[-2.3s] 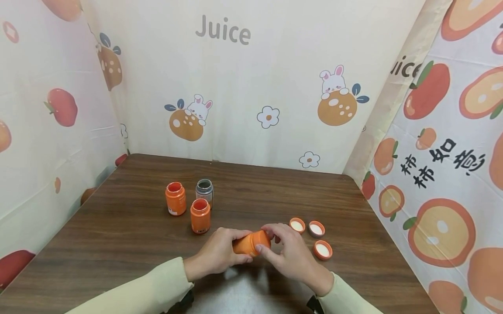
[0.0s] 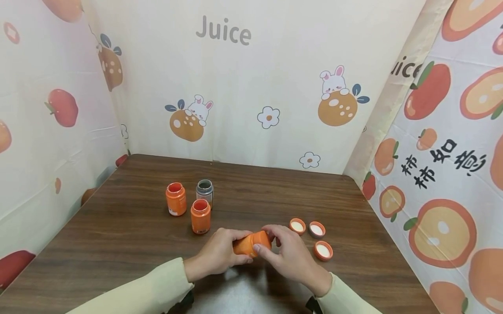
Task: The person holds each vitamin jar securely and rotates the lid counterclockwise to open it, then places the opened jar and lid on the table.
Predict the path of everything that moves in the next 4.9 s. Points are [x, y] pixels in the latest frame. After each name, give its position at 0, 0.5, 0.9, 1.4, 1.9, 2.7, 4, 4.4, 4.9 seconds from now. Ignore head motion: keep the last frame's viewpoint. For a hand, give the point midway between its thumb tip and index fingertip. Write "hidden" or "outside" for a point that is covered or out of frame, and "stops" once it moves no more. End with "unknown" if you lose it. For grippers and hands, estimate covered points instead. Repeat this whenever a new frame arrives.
orange vitamin jar: [244, 246] [245, 246] [245, 246] [245, 246] [245, 246] [245, 246] [246, 234] stops
orange jar lid with white liner: [262, 242] [263, 242] [263, 242] [264, 242] [264, 243] [265, 243] [276, 239] [280, 240] [289, 241]
left hand: [254, 251] [255, 251] [255, 251] [255, 251] [255, 252] [254, 251] [250, 239] stops
right hand: [256, 242] [257, 243] [257, 244] [257, 245] [258, 247] [263, 248] [275, 244] [281, 246] [290, 248]

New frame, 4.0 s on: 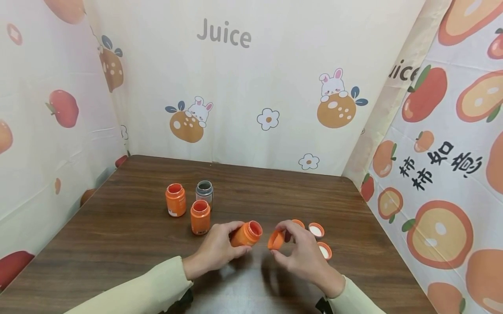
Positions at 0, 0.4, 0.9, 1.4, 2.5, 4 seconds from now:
orange vitamin jar: [245, 235] [244, 233] [245, 231] [244, 230] [241, 226] [233, 219]
orange jar lid with white liner: [276, 240] [280, 241] [289, 242] [296, 245] [299, 249] [298, 250]
left hand: [249, 239] [248, 237] [248, 236] [247, 235] [244, 231] [234, 222]
right hand: [274, 244] [280, 246] [290, 248] [297, 251] [299, 252] [294, 250]

